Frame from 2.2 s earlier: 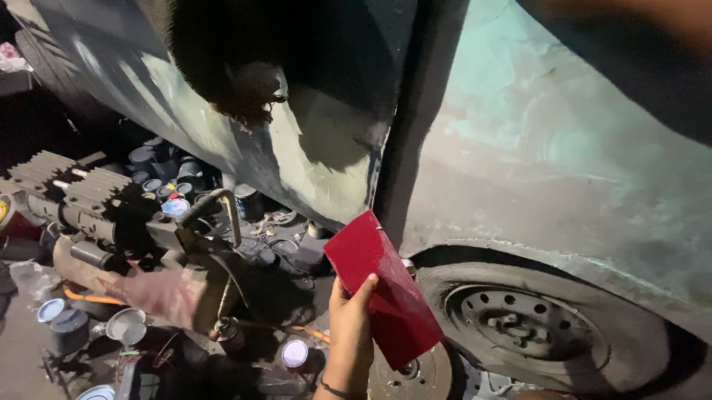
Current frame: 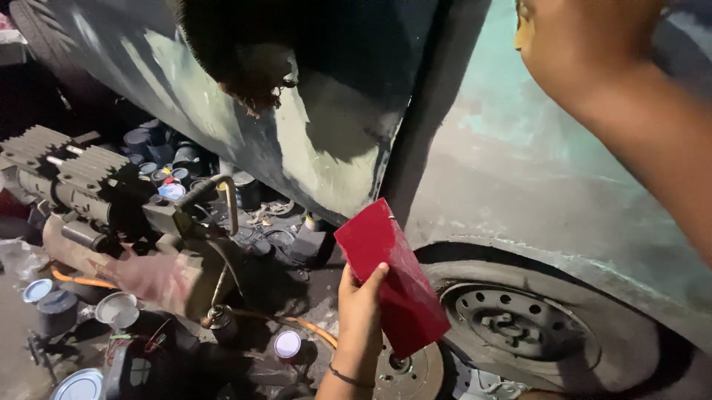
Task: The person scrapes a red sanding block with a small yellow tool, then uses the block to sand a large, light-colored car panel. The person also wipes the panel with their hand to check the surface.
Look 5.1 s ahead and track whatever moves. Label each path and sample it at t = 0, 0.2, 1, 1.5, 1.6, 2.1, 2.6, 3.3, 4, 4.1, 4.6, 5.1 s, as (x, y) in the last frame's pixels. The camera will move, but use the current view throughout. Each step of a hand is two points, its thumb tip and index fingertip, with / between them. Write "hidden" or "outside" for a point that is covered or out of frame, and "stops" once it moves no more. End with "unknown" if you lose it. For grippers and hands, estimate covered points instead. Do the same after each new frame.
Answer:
red rectangular sanding block: (392, 278) (384, 277) (410, 281) (405, 258) (404, 257) (399, 252) (404, 258) (408, 256) (399, 261) stops
small yellow scraper: hidden (510, 30) (457, 239) (447, 234) (445, 235) (442, 236) (447, 237) (448, 236) (441, 245) (441, 246) (442, 249) (442, 252)
left hand: (383, 265)/(373, 251) (372, 264)/(362, 251) (393, 262)/(379, 249) (395, 251)/(376, 240) (396, 251)/(376, 240) (397, 255)/(377, 239) (393, 254)/(375, 239) (403, 256)/(386, 238) (393, 259)/(377, 243) (393, 259)/(376, 243) (388, 256)/(371, 241) (382, 255)/(366, 240)

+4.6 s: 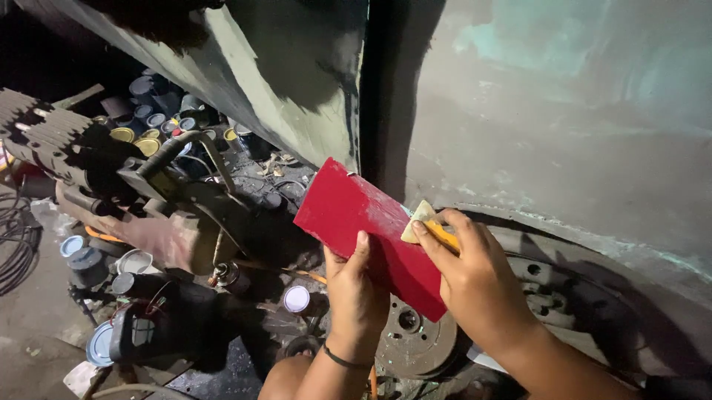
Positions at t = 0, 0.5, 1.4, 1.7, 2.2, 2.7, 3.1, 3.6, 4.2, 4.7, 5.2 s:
red rectangular sanding block: (377, 238) (373, 236) (408, 248) (426, 264) (409, 249) (360, 225) (352, 223) (359, 227) (369, 230) (376, 234) (380, 237)
small yellow scraper: (431, 228) (432, 231) (450, 207) (475, 192) (457, 210) (441, 233) stops
left hand: (362, 234)/(347, 212) (355, 233)/(341, 211) (396, 242)/(387, 223) (419, 256)/(414, 232) (398, 243)/(389, 222) (342, 226)/(336, 208) (338, 227)/(331, 208) (344, 228)/(342, 213) (358, 233)/(353, 218) (366, 235)/(365, 224) (371, 237)/(367, 223)
right hand: (453, 245)/(419, 222) (455, 247)/(420, 226) (479, 231)/(439, 206) (498, 219)/(465, 186) (478, 237)/(448, 206) (464, 263)/(435, 226) (450, 264)/(426, 232) (447, 264)/(425, 233) (448, 263)/(427, 231) stops

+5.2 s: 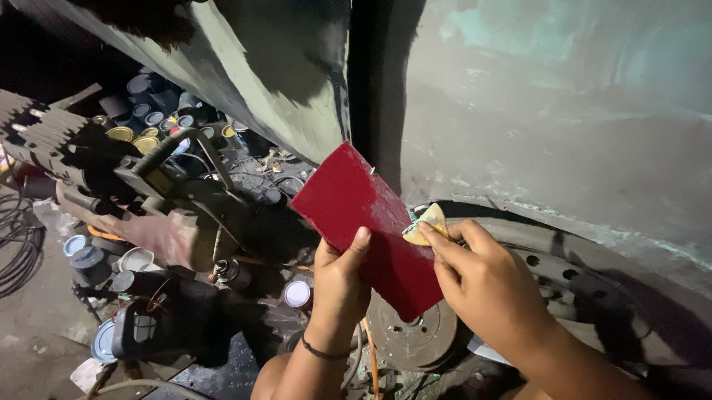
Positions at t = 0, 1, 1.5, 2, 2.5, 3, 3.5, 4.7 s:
red rectangular sanding block: (373, 231) (393, 251) (396, 277) (347, 241) (369, 255) (360, 249) (351, 246) (369, 256)
small yellow scraper: (432, 228) (431, 226) (420, 204) (385, 227) (396, 234) (391, 236) (389, 240) (404, 236)
left hand: (363, 231)/(360, 217) (383, 243)/(381, 235) (391, 263)/(390, 247) (338, 241)/(335, 227) (357, 249)/(355, 234) (346, 247)/(340, 226) (340, 243)/(334, 228) (350, 248)/(345, 224)
right hand: (443, 255)/(422, 223) (438, 255)/(422, 224) (433, 231)/(415, 201) (404, 246)/(382, 221) (404, 246)/(406, 220) (402, 243)/(405, 238) (407, 249)/(400, 242) (410, 240)/(413, 225)

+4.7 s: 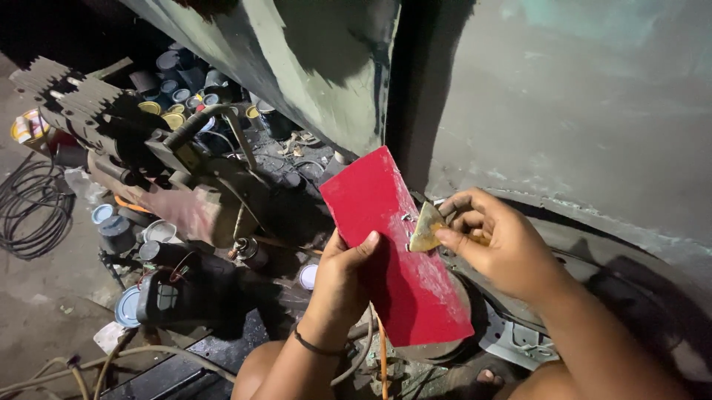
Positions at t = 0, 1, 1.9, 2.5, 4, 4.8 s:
red rectangular sanding block: (396, 248) (391, 249) (371, 229) (386, 231) (380, 238) (376, 237)
small yellow scraper: (434, 230) (435, 233) (445, 216) (429, 226) (422, 232) (422, 230)
left hand: (377, 238)/(373, 213) (375, 245)/(371, 215) (357, 229)/(351, 209) (381, 230)/(368, 214) (363, 224)/(358, 211) (361, 230)/(350, 217)
right hand: (440, 235)/(443, 219) (443, 239)/(437, 220) (460, 233)/(461, 212) (437, 233)/(442, 216) (456, 247)/(428, 233) (454, 253)/(418, 232)

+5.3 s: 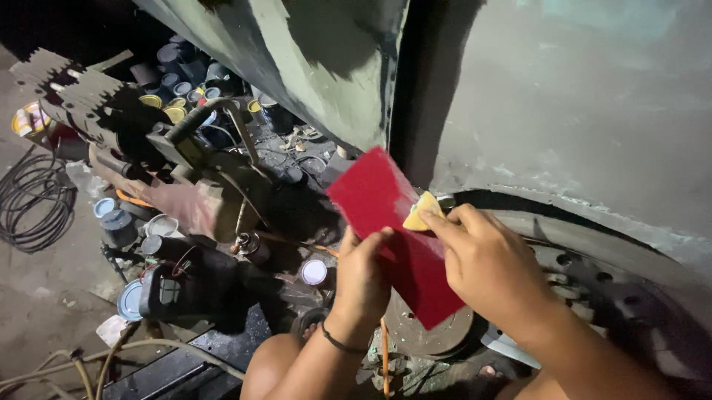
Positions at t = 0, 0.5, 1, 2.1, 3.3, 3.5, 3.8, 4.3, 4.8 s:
red rectangular sanding block: (399, 238) (404, 243) (392, 238) (372, 225) (382, 232) (407, 247) (376, 226) (381, 228) (409, 251)
small yellow scraper: (428, 216) (427, 210) (425, 210) (427, 225) (432, 227) (428, 214) (444, 233) (435, 229) (431, 223)
left hand: (389, 233)/(380, 218) (391, 236)/(382, 223) (377, 231)/(367, 222) (359, 223)/(346, 214) (370, 228)/(359, 216) (389, 235)/(383, 223) (360, 220)/(348, 211) (372, 227)/(360, 217) (388, 237)/(379, 226)
right hand: (458, 242)/(424, 214) (452, 242)/(424, 210) (452, 239)/(421, 209) (451, 245)/(425, 223) (455, 250)/(430, 226) (452, 240)/(427, 214) (464, 252)/(441, 230) (454, 252)/(432, 227) (451, 249)/(430, 222)

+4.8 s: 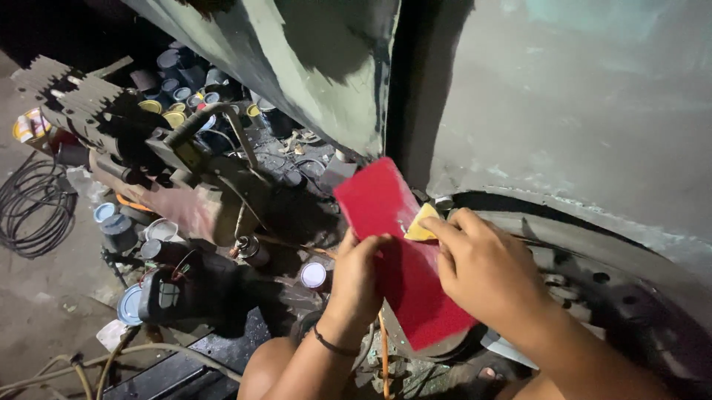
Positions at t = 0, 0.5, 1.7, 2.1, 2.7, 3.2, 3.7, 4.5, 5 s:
red rectangular sanding block: (405, 252) (398, 243) (363, 221) (378, 231) (399, 240) (399, 247) (406, 267) (400, 253) (397, 235)
small yellow scraper: (426, 224) (437, 221) (431, 241) (427, 227) (438, 230) (435, 221) (436, 209) (457, 193) (450, 215)
left hand: (384, 238)/(375, 228) (383, 237)/(377, 227) (350, 220)/(339, 214) (370, 231)/(360, 221) (388, 239)/(386, 223) (385, 241)/(382, 226) (391, 246)/(394, 226) (384, 241)/(379, 231) (387, 238)/(379, 219)
right hand: (446, 250)/(426, 224) (456, 246)/(434, 219) (448, 258)/(430, 234) (447, 248)/(426, 224) (454, 252)/(436, 224) (455, 242)/(435, 217) (457, 237)/(437, 208) (469, 208)/(462, 186) (458, 198)/(438, 190)

